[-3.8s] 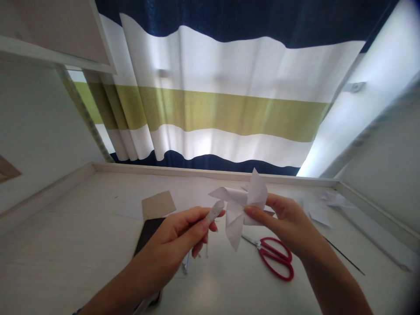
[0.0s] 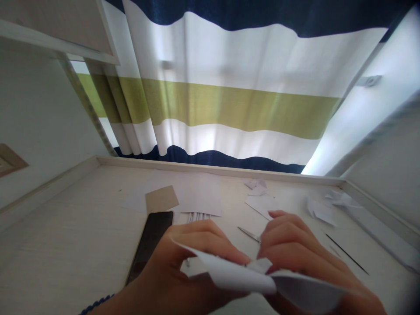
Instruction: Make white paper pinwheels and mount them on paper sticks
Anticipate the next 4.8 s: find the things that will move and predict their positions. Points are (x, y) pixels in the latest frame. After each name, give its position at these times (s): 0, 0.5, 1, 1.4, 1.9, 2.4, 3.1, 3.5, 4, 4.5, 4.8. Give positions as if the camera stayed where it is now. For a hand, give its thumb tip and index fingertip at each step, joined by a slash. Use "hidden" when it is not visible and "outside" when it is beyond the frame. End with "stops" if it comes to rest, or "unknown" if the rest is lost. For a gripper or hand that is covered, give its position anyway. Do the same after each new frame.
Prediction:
white paper pinwheel: (261, 280) (240, 241) (243, 236) (273, 268) (283, 301) (267, 291) (246, 276) (242, 271) (243, 271) (238, 268) (238, 271)
rolled white paper stick: (171, 273) (207, 301) (210, 302) outside outside outside outside outside outside outside outside
left hand: (242, 288)/(249, 270) (236, 256)/(241, 248) (249, 252)/(251, 251) (285, 294)/(285, 284) outside (272, 298)/(268, 299) (248, 277)/(249, 290) (244, 276)/(245, 285) (243, 274)/(245, 276) (240, 272)/(244, 272) (241, 273)/(245, 272)
right hand: (256, 276)/(264, 284) (242, 248)/(239, 233) (245, 239)/(238, 228) (279, 276)/(271, 266) outside/(274, 290) (275, 307)/(261, 290) (249, 285)/(242, 276) (244, 272)/(244, 274) (254, 257)/(249, 253) (260, 284)/(251, 271) (262, 294)/(253, 280)

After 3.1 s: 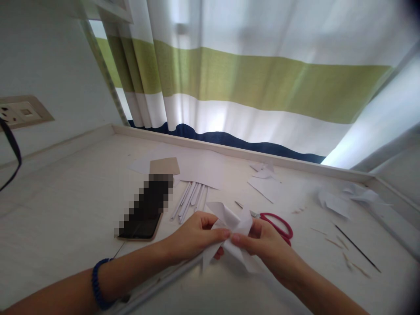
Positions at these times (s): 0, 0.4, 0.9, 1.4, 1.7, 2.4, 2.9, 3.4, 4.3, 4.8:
rolled white paper stick: (169, 278) (174, 272) (178, 266) (170, 272) (175, 272) (181, 273) (182, 276) (180, 277) (186, 279) (189, 282)
left hand: (232, 232)/(231, 244) (229, 234)/(229, 243) (229, 233)/(231, 237) (226, 232)/(231, 234) (227, 232)/(232, 234) (230, 235)/(234, 239) (230, 237)/(235, 237) (228, 237)/(236, 237) (225, 235)/(236, 237) (222, 236)/(227, 244)
right hand: (230, 237)/(227, 233) (230, 232)/(231, 236) (244, 222)/(239, 220) (243, 243)/(237, 232) (245, 253)/(238, 239) (240, 253)/(231, 243) (242, 256)/(233, 243) (243, 259)/(230, 242) (234, 251)/(231, 251) (232, 247)/(230, 254)

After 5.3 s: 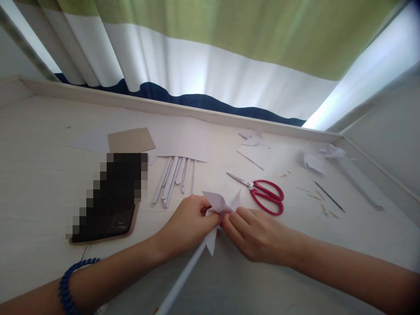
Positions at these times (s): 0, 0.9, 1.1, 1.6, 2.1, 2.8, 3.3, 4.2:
white paper pinwheel: (221, 208) (220, 208) (221, 207) (220, 207) (220, 208) (220, 208) (219, 200) (222, 194)
rolled white paper stick: (185, 274) (185, 268) (185, 266) (183, 268) (182, 268) (180, 272) (173, 266) (176, 265)
right hand: (229, 229)/(229, 231) (225, 224)/(226, 224) (224, 223)/(227, 224) (226, 223)/(227, 224) (225, 223)/(226, 222) (224, 222)/(226, 222) (224, 219)/(229, 220) (234, 218)/(234, 220)

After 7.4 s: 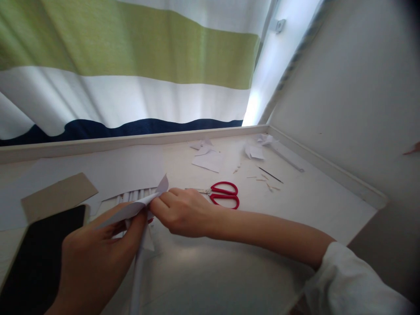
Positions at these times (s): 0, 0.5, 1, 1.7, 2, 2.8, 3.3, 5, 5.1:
white paper pinwheel: (144, 205) (146, 204) (147, 204) (146, 204) (149, 201) (166, 211) (169, 211) (175, 283) (177, 277)
rolled white paper stick: (138, 271) (140, 271) (140, 272) (141, 272) (124, 286) (114, 298) (116, 303) (171, 228) (172, 227)
left hand: (146, 214)/(146, 213) (145, 214)/(145, 216) (145, 211)/(150, 203) (147, 209)/(146, 217) (150, 208)/(153, 206) (167, 213)/(172, 207) (167, 214)/(176, 204) (174, 275)/(192, 256) (176, 274)/(194, 248)
right hand: (160, 207)/(156, 212) (159, 212)/(154, 213) (154, 205)/(153, 218) (162, 208)/(157, 210) (160, 210)/(162, 214) (176, 214)/(170, 217) (180, 208)/(175, 208) (175, 220)/(175, 224) (176, 219)/(178, 223)

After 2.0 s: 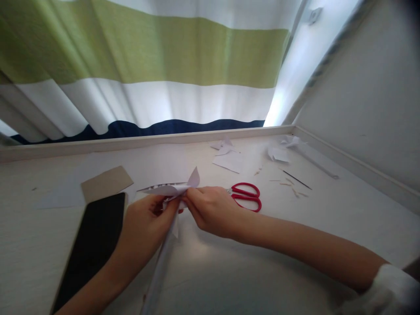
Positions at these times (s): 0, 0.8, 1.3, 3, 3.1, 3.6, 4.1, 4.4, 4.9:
white paper pinwheel: (179, 192) (195, 203) (197, 203) (203, 269) (204, 265) (206, 262) (208, 261) (211, 261) (216, 263)
rolled white paper stick: (161, 262) (155, 271) (158, 275) (196, 220) (197, 220) (200, 221) (198, 223) (195, 232) (206, 232)
left hand: (181, 199)/(182, 198) (196, 205)/(199, 200) (197, 206)/(202, 198) (202, 262)/(217, 248) (203, 261)/(219, 241) (203, 262)/(217, 242) (203, 261)/(217, 240) (204, 265)/(219, 241) (209, 260)/(224, 247)
right hand: (189, 202)/(190, 206) (204, 207)/(199, 209) (208, 202)/(202, 202) (199, 214)/(199, 217) (200, 213)/(202, 217) (207, 213)/(208, 219) (203, 213)/(205, 221) (199, 218)/(206, 221) (209, 224)/(215, 228)

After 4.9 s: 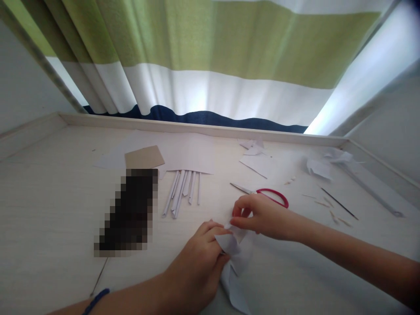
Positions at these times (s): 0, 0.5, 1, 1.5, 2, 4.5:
white paper pinwheel: (235, 259) (242, 266) (241, 261) (243, 261) (242, 264) (260, 261)
rolled white paper stick: (228, 227) (232, 232) (230, 231) (232, 235) (231, 234) (220, 218)
left hand: (228, 254)/(245, 246) (231, 260)/(248, 251) (229, 257)/(248, 252) (233, 261)/(246, 261) (232, 260)/(240, 267) (227, 284)/(257, 300)
right hand: (232, 220)/(236, 225) (237, 237)/(239, 240) (232, 221)/(234, 228) (245, 238)/(247, 243) (239, 239)/(242, 243) (282, 252)/(282, 254)

